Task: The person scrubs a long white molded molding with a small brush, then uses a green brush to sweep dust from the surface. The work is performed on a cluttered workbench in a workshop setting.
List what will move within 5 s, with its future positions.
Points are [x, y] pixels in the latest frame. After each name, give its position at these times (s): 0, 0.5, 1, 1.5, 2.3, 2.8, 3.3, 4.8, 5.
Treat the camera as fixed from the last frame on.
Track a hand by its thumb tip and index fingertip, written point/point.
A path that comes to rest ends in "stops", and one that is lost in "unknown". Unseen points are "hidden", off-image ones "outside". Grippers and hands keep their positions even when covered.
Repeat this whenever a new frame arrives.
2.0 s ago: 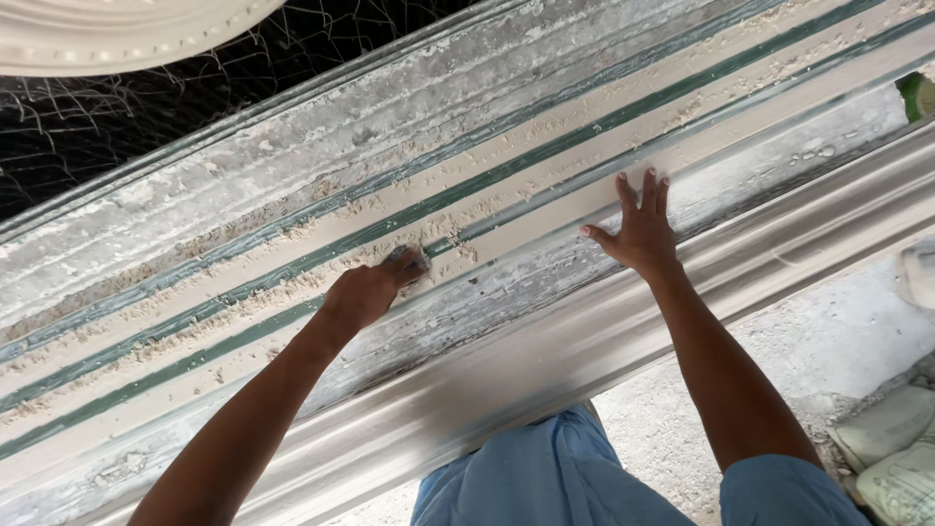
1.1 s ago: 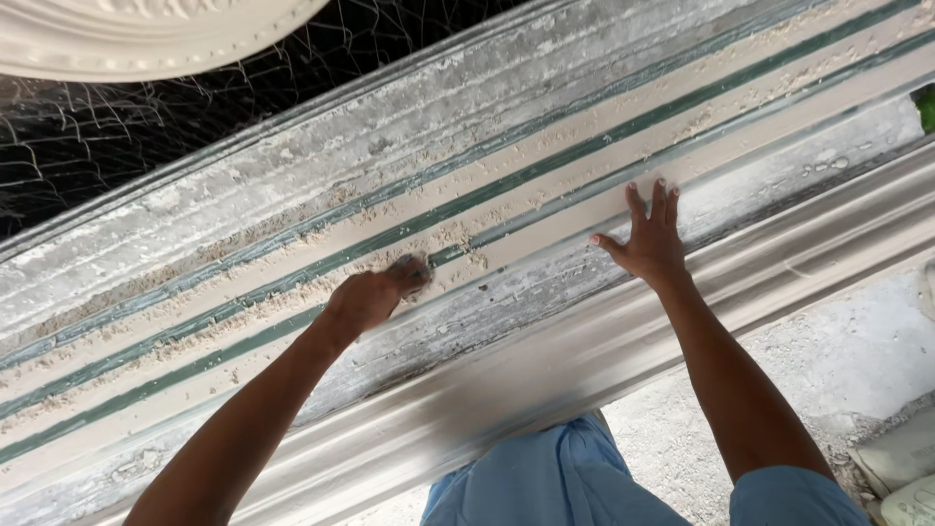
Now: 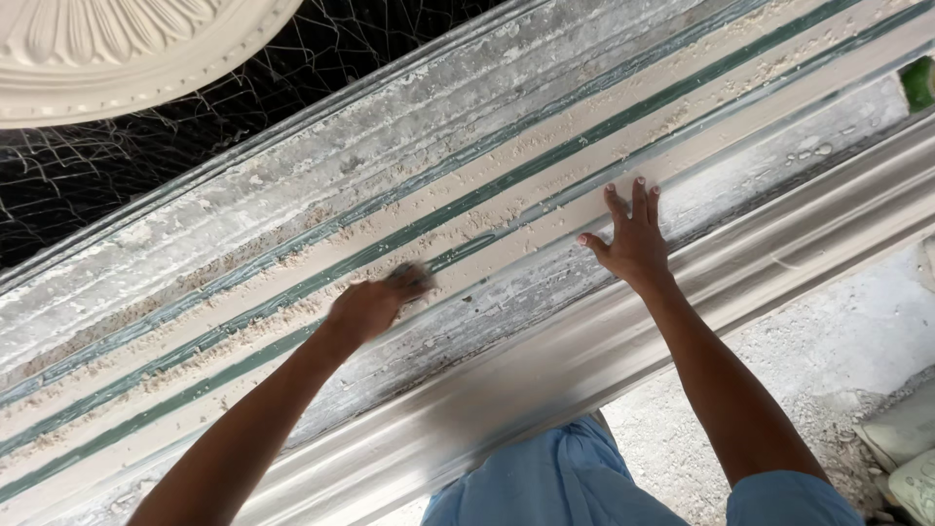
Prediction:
small metal scraper with purple and yellow handle: [403, 285] [412, 280] [454, 243] [465, 243] [505, 224] [521, 228] [481, 242] [553, 218] [594, 194]
left hand: [396, 296]/[438, 286] [405, 288]/[446, 272] [431, 265]/[460, 254] [447, 259]/[479, 250] [501, 237]/[528, 230] [514, 246]/[525, 240] [470, 256]/[499, 245] [542, 235]/[577, 222] [582, 208]/[619, 196]
right hand: [578, 240]/[611, 184] [573, 238]/[601, 185] [570, 237]/[600, 184] [572, 241]/[603, 188] [563, 250]/[592, 200] [565, 253]/[593, 203] [568, 249]/[597, 200] [704, 195]/[749, 135] [705, 193]/[752, 134]

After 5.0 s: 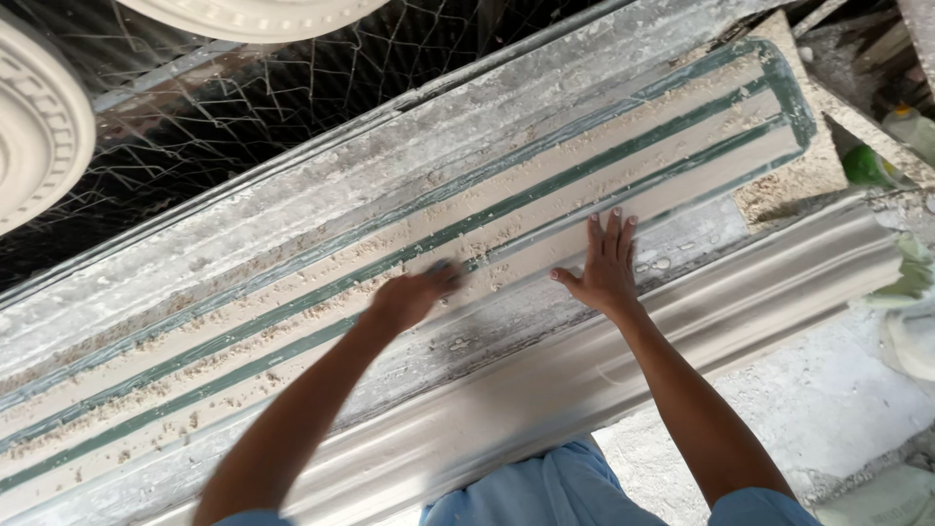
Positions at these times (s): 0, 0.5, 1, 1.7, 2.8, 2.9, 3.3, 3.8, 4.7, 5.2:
small metal scraper with purple and yellow handle: [441, 278] [422, 283] [540, 270] [532, 254] [426, 312] [411, 329] [492, 274] [398, 336] [475, 311] [502, 307]
left hand: [430, 291]/[466, 279] [410, 300]/[452, 287] [529, 283]/[545, 253] [544, 264]/[530, 250] [414, 337]/[437, 313] [396, 355]/[427, 334] [476, 299]/[496, 292] [383, 367]/[411, 345] [463, 337]/[493, 320] [486, 325]/[518, 310]
right hand: [550, 273]/[596, 213] [546, 276]/[592, 219] [595, 280]/[603, 259] [655, 321]/[648, 310] [527, 316]/[531, 302] [514, 312]/[527, 282] [511, 317]/[514, 283] [530, 306]/[534, 307] [649, 249]/[690, 207] [659, 239]/[705, 218]

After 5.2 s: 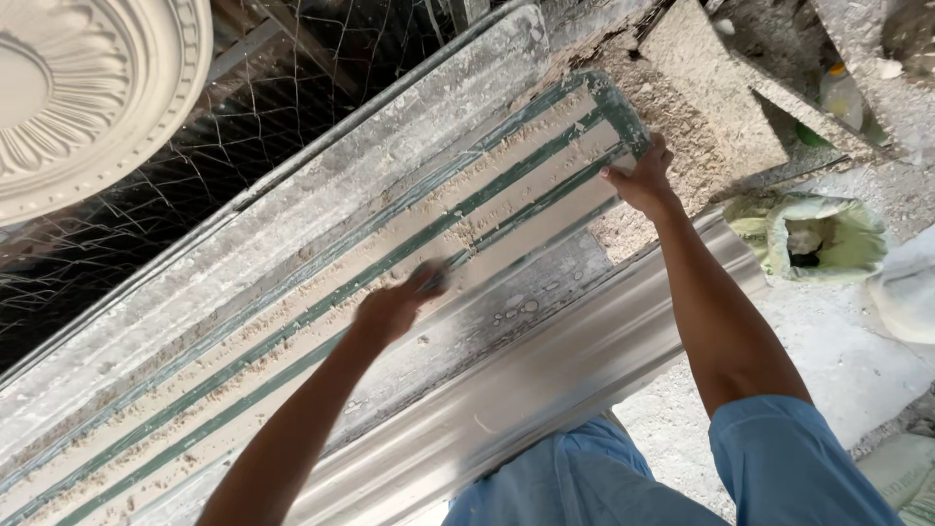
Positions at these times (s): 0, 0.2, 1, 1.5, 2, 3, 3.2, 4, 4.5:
small metal scraper with purple and yellow handle: [427, 279] [453, 261] [399, 291] [462, 258] [526, 216] [531, 213] [624, 156] [544, 213] [584, 181]
left hand: [411, 301]/[445, 279] [438, 288]/[470, 273] [398, 309]/[434, 287] [460, 278]/[484, 258] [514, 232]/[547, 220] [529, 232]/[559, 207] [608, 178]/[640, 165] [547, 227]/[577, 208] [591, 190]/[602, 169]
right hand: [603, 168]/[663, 128] [605, 164]/[663, 124] [622, 154]/[685, 111] [627, 160]/[681, 115] [631, 154]/[679, 116] [654, 149]/[701, 113] [681, 139]/[685, 125] [680, 144]/[680, 157] [680, 142]/[676, 149]

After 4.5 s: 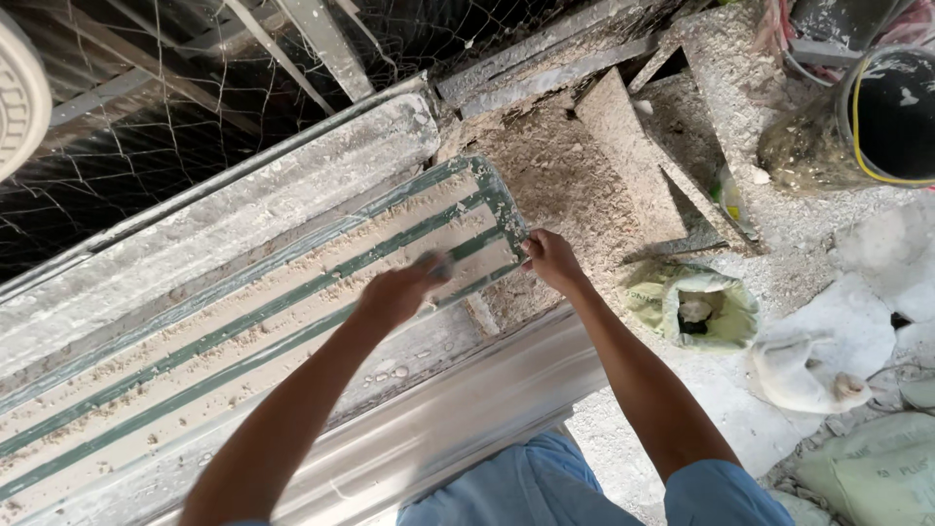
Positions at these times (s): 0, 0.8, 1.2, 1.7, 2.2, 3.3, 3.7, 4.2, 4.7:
small metal scraper with purple and yellow handle: [430, 270] [471, 255] [382, 287] outside outside outside outside outside outside
left hand: [433, 282]/[449, 260] [471, 268]/[490, 262] [391, 288]/[383, 266] outside outside outside outside outside outside
right hand: [526, 242]/[526, 244] [523, 245]/[524, 250] [540, 177]/[559, 184] [193, 426]/[201, 416] outside outside outside outside outside

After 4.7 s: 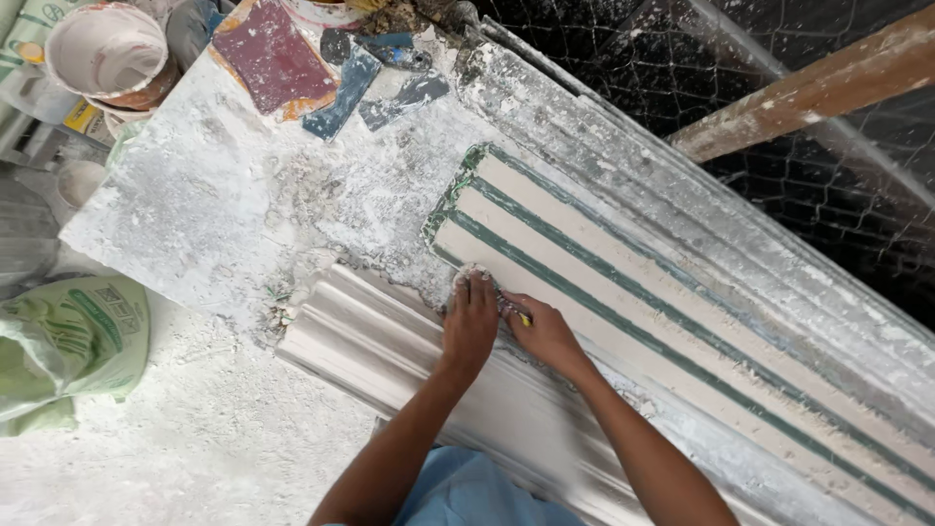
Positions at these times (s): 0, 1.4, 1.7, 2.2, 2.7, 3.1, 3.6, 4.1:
small metal scraper with purple and yellow handle: [503, 304] [479, 283] [487, 289] [463, 291] [427, 257] [425, 253] [407, 250] [443, 259]
left hand: [471, 295]/[467, 266] [466, 287]/[460, 260] [469, 297]/[465, 267] [477, 296]/[471, 253] [396, 263]/[437, 267] [403, 256]/[438, 268] [392, 251]/[428, 270] [413, 259]/[443, 274]
right hand: [497, 306]/[494, 283] [478, 292]/[476, 273] [490, 300]/[488, 283] [467, 374]/[473, 334] [584, 349]/[634, 334] stops

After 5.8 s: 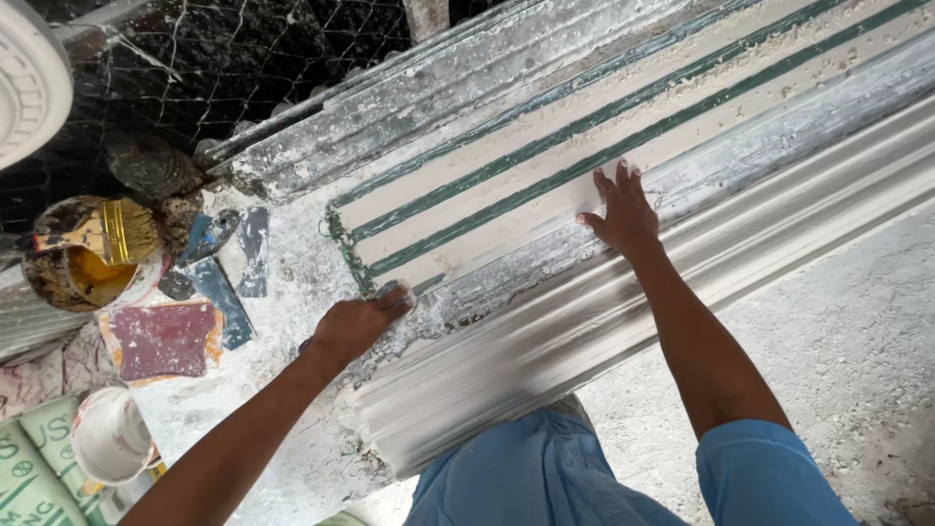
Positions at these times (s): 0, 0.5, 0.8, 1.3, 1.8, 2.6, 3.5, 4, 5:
small metal scraper with purple and yellow handle: [386, 301] [425, 281] [408, 289] [467, 265] [477, 256] [399, 309] [460, 278] [464, 265] [458, 262]
left hand: [382, 309]/[426, 295] [409, 300]/[436, 287] [408, 297]/[450, 286] [447, 287]/[472, 281] [460, 275]/[487, 267] [378, 330]/[417, 309] [456, 293]/[482, 284] [455, 282]/[489, 272] [443, 268]/[491, 254]
right hand: [579, 216]/[599, 165] [579, 220]/[599, 169] [578, 219]/[598, 169] [576, 220]/[595, 170] [578, 220]/[598, 170] [576, 223]/[594, 175] [573, 224]/[590, 175] [582, 217]/[584, 177] [683, 171]/[701, 127]

